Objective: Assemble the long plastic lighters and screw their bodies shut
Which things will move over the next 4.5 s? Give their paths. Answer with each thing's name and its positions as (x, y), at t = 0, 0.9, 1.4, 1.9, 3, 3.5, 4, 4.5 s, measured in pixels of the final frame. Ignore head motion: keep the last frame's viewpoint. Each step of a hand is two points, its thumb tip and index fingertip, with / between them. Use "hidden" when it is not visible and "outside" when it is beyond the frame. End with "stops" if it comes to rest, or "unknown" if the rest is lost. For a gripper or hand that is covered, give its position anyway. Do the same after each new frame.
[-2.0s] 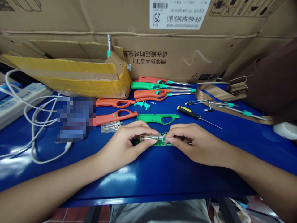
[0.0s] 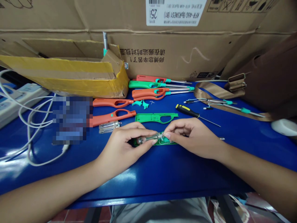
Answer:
left hand: (156, 140)/(160, 134) (155, 140)/(160, 133) (154, 139)/(159, 133) (154, 141)/(160, 136) (152, 143)/(154, 141) (152, 142)/(156, 142) (151, 147)/(165, 141) (150, 147)/(165, 142)
right hand: (163, 135)/(164, 139) (165, 137)/(164, 139) (164, 137)/(164, 139) (164, 138)/(164, 143) (165, 143)/(160, 135) (165, 146)/(159, 138) (173, 141)/(164, 134) (174, 142)/(165, 137)

